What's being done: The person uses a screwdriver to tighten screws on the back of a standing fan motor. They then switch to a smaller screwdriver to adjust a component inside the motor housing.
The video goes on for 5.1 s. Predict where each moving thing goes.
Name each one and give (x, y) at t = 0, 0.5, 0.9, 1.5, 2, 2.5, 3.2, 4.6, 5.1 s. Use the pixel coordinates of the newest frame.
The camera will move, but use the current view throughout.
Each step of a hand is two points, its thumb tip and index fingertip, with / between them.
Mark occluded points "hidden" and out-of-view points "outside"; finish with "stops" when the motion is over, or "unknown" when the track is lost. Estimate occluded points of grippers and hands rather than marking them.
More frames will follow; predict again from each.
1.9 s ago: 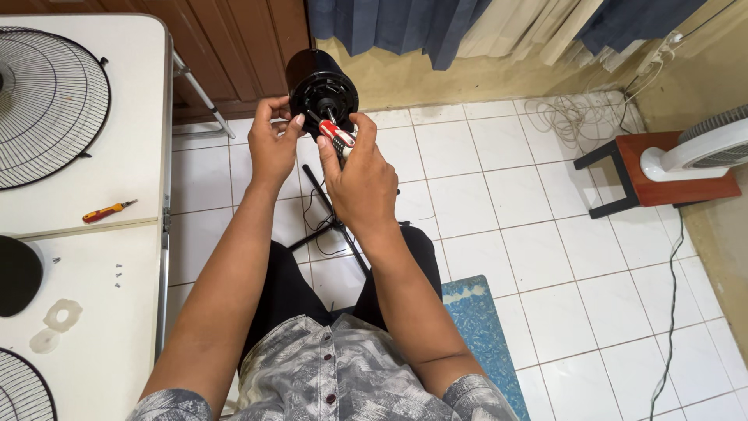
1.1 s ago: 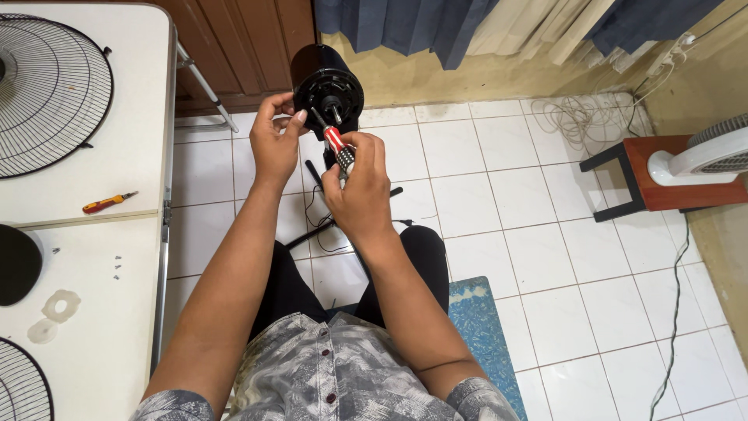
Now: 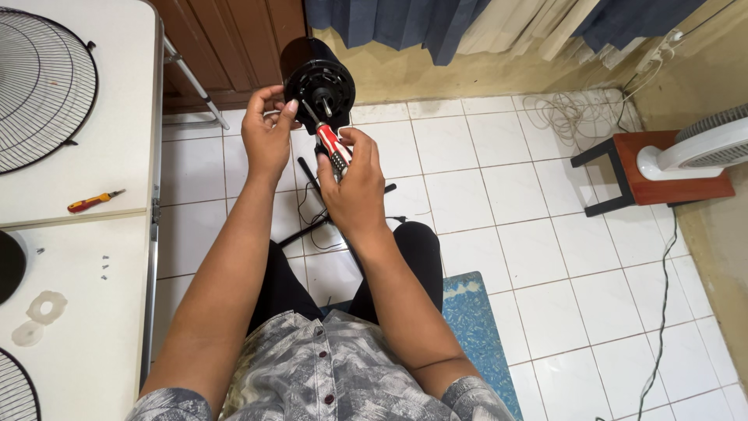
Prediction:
right hand: (322, 155)/(345, 129) (322, 153)/(327, 138) (326, 152)/(351, 135) (325, 146)/(333, 131) (328, 149)/(339, 126) (331, 152)/(338, 132) (329, 147)/(342, 129) (322, 155)/(328, 145) (327, 149)/(339, 125)

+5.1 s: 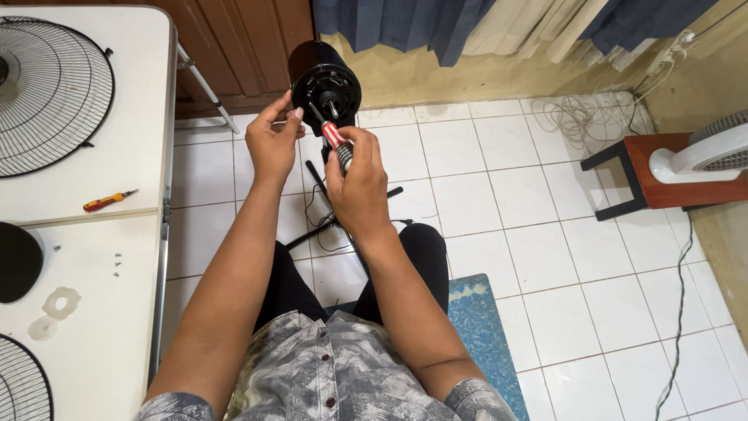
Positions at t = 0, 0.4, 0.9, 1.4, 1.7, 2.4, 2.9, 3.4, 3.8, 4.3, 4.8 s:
left hand: (301, 111)/(291, 90) (300, 112)/(292, 92) (308, 117)/(292, 96) (316, 119)/(325, 134) (313, 120)/(323, 125) (313, 121)/(325, 125) (314, 122)/(327, 125) (312, 120)/(322, 120) (315, 121)/(324, 122) (296, 103)/(288, 96) (305, 92)/(308, 70)
right hand: (332, 153)/(343, 129) (331, 157)/(333, 142) (335, 151)/(349, 132) (336, 175)/(330, 156) (328, 176)/(340, 158) (333, 172)/(340, 155) (332, 176)/(341, 160) (327, 176)/(342, 157) (330, 175)/(348, 154) (335, 163)/(347, 146) (339, 161)/(353, 136)

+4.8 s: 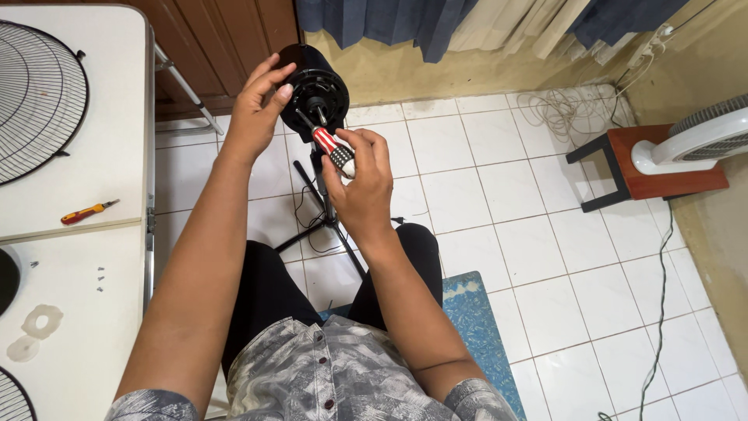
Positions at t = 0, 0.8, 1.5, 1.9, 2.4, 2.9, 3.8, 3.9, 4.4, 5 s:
left hand: (291, 89)/(293, 66) (296, 83)/(297, 63) (295, 77)/(296, 60) stops
right hand: (327, 159)/(340, 134) (328, 156)/(338, 138) (318, 151)/(345, 128) (334, 161)/(331, 142) (328, 156)/(348, 128) (317, 156)/(332, 138) (328, 163)/(330, 141) (330, 160)/(328, 145) (327, 156)/(329, 146) (332, 151)/(338, 141)

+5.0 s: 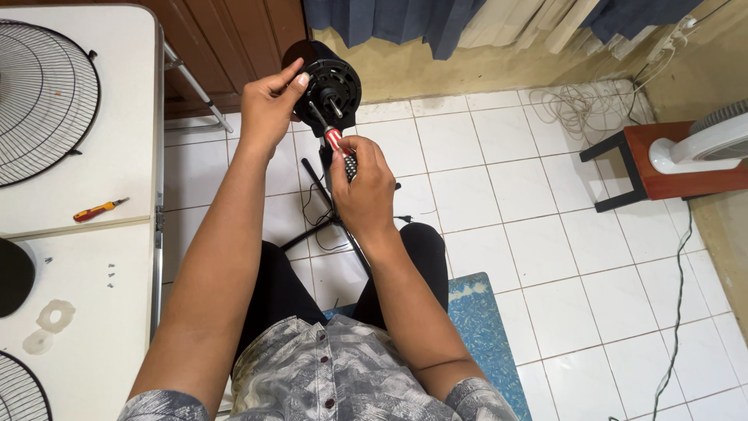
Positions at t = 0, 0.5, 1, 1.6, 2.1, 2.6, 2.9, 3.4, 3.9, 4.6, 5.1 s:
right hand: (337, 151)/(343, 141) (341, 147)/(358, 134) (328, 144)/(347, 129) (328, 154)/(342, 141) (337, 156)/(343, 136) (335, 155)/(342, 137) (329, 153)/(345, 139) (336, 158)/(340, 144) (337, 156)/(346, 141) (337, 160)/(344, 146) (336, 162)/(344, 149)

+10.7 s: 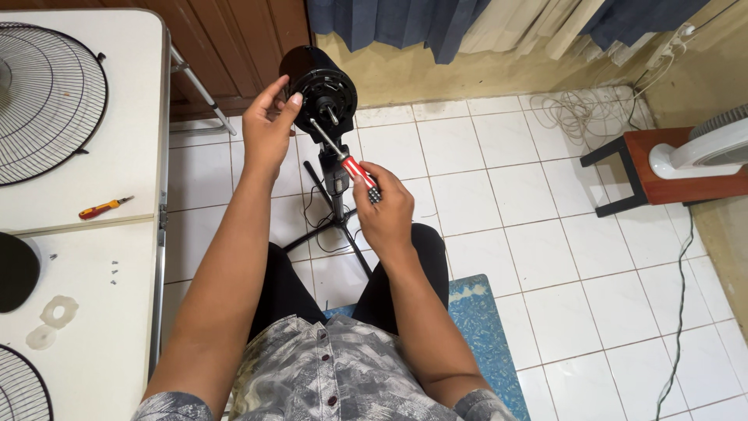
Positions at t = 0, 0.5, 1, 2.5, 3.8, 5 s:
red and white flag-pattern screwdriver: (349, 164) (351, 192) (330, 202) (156, 260) (219, 211) (401, 137)
small metal screw: (313, 120) (311, 153) (284, 166) (117, 290) stops
left hand: (301, 97)/(289, 77) (289, 145)/(309, 138) (253, 169)/(281, 160) (109, 296)/(109, 292) (164, 230)/(154, 218) (358, 125)/(337, 61)
right hand: (357, 176)/(363, 163) (361, 198)/(359, 189) (342, 208)/(337, 197) (165, 260)/(171, 254) (226, 221)/(230, 207) (395, 142)/(401, 136)

